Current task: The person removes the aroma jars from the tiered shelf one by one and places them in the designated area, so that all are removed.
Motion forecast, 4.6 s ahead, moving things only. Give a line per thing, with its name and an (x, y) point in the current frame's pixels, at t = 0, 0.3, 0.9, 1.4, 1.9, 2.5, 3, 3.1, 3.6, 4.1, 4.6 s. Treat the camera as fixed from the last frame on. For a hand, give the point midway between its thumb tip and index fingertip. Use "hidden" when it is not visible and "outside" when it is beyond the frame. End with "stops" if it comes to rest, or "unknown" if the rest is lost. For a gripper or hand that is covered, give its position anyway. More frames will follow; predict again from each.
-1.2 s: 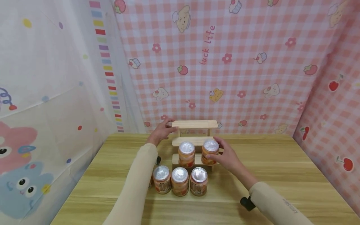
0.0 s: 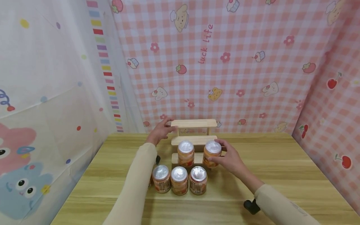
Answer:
orange aroma jar with silver lid: (212, 154) (215, 156) (219, 164) (220, 175) (218, 178) stops
right hand: (209, 147) (211, 149) (215, 157) (217, 167) (215, 171) (215, 162) (206, 154) (203, 151) (189, 144) (184, 146) (184, 146)

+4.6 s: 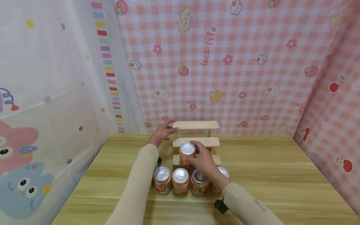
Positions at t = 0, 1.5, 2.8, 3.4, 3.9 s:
orange aroma jar with silver lid: (187, 156) (216, 144) (239, 165) (239, 175) (239, 179)
right hand: (186, 148) (214, 137) (236, 157) (236, 166) (235, 170)

